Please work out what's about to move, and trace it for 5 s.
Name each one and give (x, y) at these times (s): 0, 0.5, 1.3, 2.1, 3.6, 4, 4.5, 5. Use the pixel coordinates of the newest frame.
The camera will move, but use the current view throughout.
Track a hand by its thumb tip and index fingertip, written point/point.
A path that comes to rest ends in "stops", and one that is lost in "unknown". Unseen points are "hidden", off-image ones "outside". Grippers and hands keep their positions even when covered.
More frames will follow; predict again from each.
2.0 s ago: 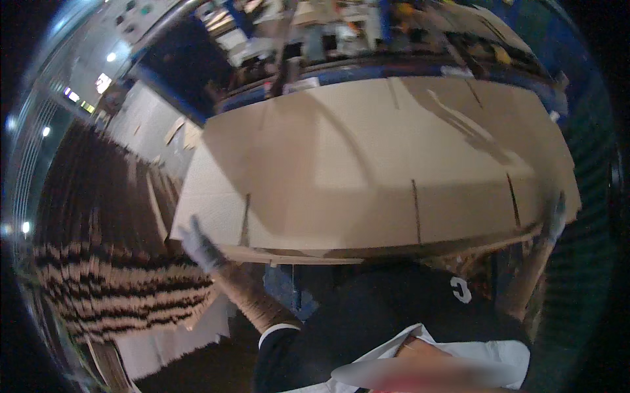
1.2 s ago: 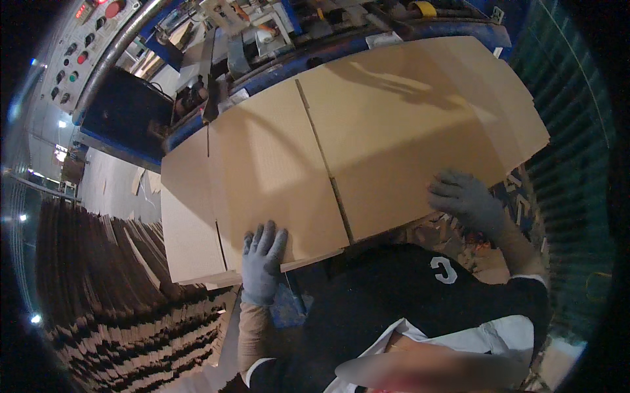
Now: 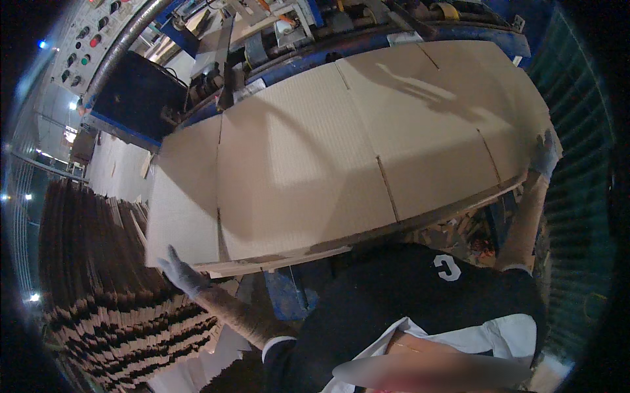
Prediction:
brown cardboard box blank: (349, 152) (354, 146) (346, 115) (273, 26) hidden hidden hidden hidden
brown cardboard box blank: hidden hidden (357, 208) (333, 156) (344, 102) (324, 42) hidden hidden
brown cardboard box blank: hidden hidden hidden hidden (366, 194) (366, 194) (353, 147) (356, 145)
left hand: (167, 246)/(160, 251) (149, 231)/(149, 220) (283, 202)/(283, 175) (210, 242)/(198, 259) (281, 191)/(286, 168) (260, 132)/(231, 115) (182, 245)/(180, 250) (133, 222)/(128, 210)
right hand: (544, 131)/(550, 126) (560, 127)/(559, 116) (438, 171)/(429, 137) (524, 150)/(526, 139) (437, 151)/(432, 112) (411, 97)/(409, 73) (528, 145)/(527, 131) (551, 136)/(554, 136)

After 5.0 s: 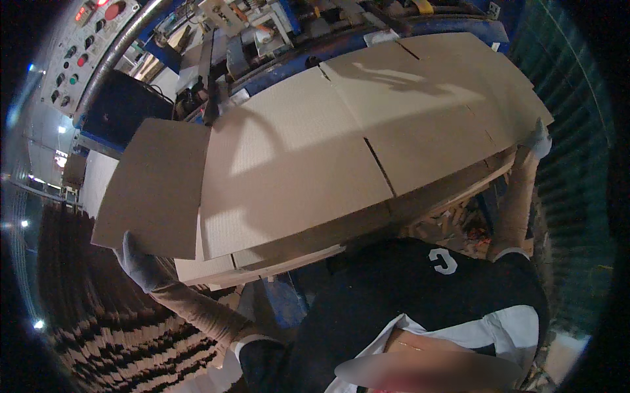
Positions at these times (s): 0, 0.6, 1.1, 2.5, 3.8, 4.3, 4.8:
brown cardboard box blank: (340, 142) (333, 169) (333, 141) hidden hidden hidden hidden
brown cardboard box blank: hidden hidden (191, 211) (340, 146) (336, 123) (311, 69) (269, 49)
brown cardboard box blank: hidden hidden hidden hidden (372, 221) (372, 221) (321, 161)
left hand: (129, 238)/(124, 226) (212, 262)/(199, 253) (285, 234)/(289, 210) (159, 291)/(159, 283) (281, 220)/(283, 194) (248, 117)/(236, 103) (188, 248)/(184, 269)
right hand: (535, 115)/(538, 115) (463, 204)/(459, 179) (433, 189)/(418, 167) (528, 117)/(532, 108) (434, 171)/(422, 151) (380, 91)/(376, 71) (501, 118)/(503, 95)

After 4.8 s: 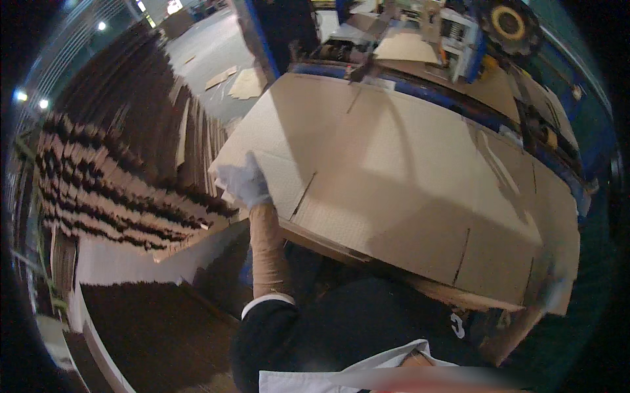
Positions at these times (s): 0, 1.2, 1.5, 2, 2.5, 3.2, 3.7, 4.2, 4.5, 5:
brown cardboard box blank: (413, 182) (464, 172) (435, 194) (437, 171) (460, 96) hidden hidden hidden hidden hidden
brown cardboard box blank: hidden (426, 239) (426, 239) (426, 239) (426, 239) (431, 173) (464, 184) (446, 174) (450, 125) (451, 78)
left hand: (251, 150)/(227, 163) (213, 98)/(220, 92) (279, 195)/(277, 169) (361, 202)/(381, 185) (399, 106)/(394, 76) (205, 159)/(210, 152) (256, 170)/(256, 154) (339, 199)/(361, 182) (372, 146)/(383, 121) (267, 142)/(236, 138)
right hand: (540, 264)/(555, 249) (587, 258)/(588, 252) (522, 301)/(541, 288) (481, 258)/(487, 236) (490, 163)/(498, 149) (545, 280)/(553, 278) (532, 295)/(542, 287) (464, 263)/(472, 237) (480, 204)/(488, 180) (534, 252)/(545, 242)

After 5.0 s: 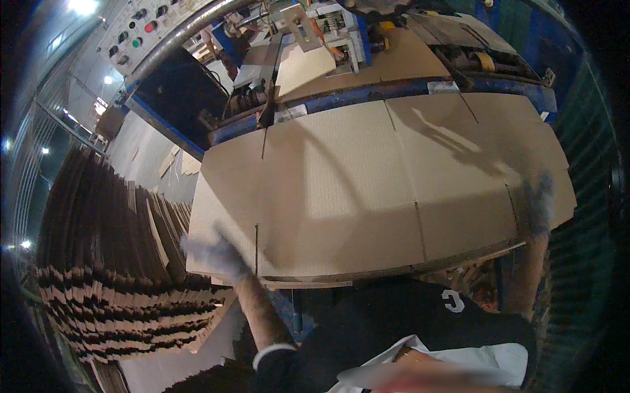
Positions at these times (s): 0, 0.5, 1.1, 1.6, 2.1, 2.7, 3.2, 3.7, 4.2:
brown cardboard box blank: (369, 182) (382, 188) (382, 196) (374, 130) (361, 85) hidden hidden hidden hidden
brown cardboard box blank: hidden hidden (403, 213) (403, 213) (403, 213) (344, 210) (363, 209) (398, 207) (380, 153)
left hand: (220, 226)/(193, 234) (194, 249)/(177, 249) (294, 269)/(298, 246) (301, 193)/(301, 166) (286, 147)/(262, 129) (201, 246)/(198, 248) (162, 221)/(162, 211) (306, 272)/(311, 248) (320, 206)/(320, 179)
right hand: (522, 186)/(528, 170) (561, 206)/(568, 198) (472, 270)/(466, 260) (446, 183)/(444, 154) (434, 138)/(432, 119) (545, 191)/(549, 183) (570, 187)/(570, 183) (458, 274)/(449, 262) (444, 203)/(445, 169)

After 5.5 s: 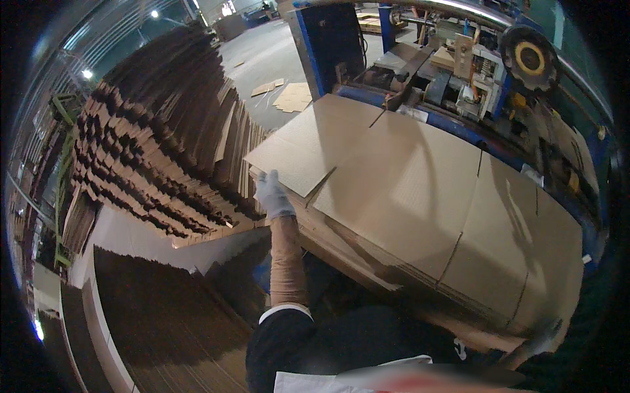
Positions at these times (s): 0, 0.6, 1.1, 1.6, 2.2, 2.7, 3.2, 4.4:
brown cardboard box blank: (433, 206) (444, 217) (453, 205) (464, 144) hidden hidden hidden hidden
brown cardboard box blank: hidden hidden (323, 143) (323, 143) (424, 201) (414, 185) (443, 205) (468, 139)
left hand: (273, 168)/(268, 166) (309, 191)/(309, 175) (364, 215)/(386, 205) (422, 151)/(430, 131) (296, 167)/(269, 171) (253, 131)/(253, 123) (299, 163)/(299, 150) (422, 148)/(429, 126)
right hand: (549, 322)/(559, 320) (512, 333)/(522, 324) (464, 294)/(478, 268) (497, 207)/(509, 189) (539, 322)/(548, 320) (565, 315)/(566, 318) (554, 332)/(563, 331) (511, 212)/(522, 195)

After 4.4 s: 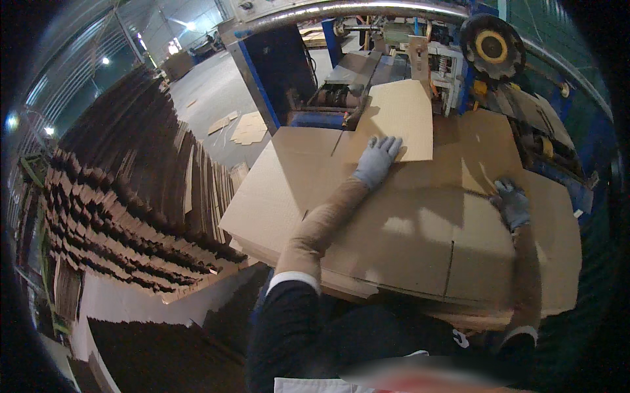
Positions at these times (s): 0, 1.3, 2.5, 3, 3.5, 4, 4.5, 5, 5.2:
brown cardboard box blank: (413, 231) (437, 230) (450, 124) hidden hidden hidden hidden hidden hidden
brown cardboard box blank: hidden hidden (430, 221) (434, 223) (446, 214) (436, 234) (433, 210) (444, 133) (443, 114)
left hand: (392, 161)/(395, 137) (250, 210)/(248, 201) (357, 163)/(342, 135) (237, 196)/(235, 196) (223, 206)/(205, 219) (257, 213)/(253, 198) (345, 243)/(369, 232) (382, 153)/(376, 125) (301, 178)/(264, 171)
right hand: (494, 201)/(501, 181) (576, 298)/(584, 289) (502, 217)/(513, 204) (545, 284)/(553, 281) (594, 238)/(597, 234) (532, 304)/(539, 292) (471, 293)/(475, 272) (480, 196)/(485, 176) (527, 248)/(534, 237)

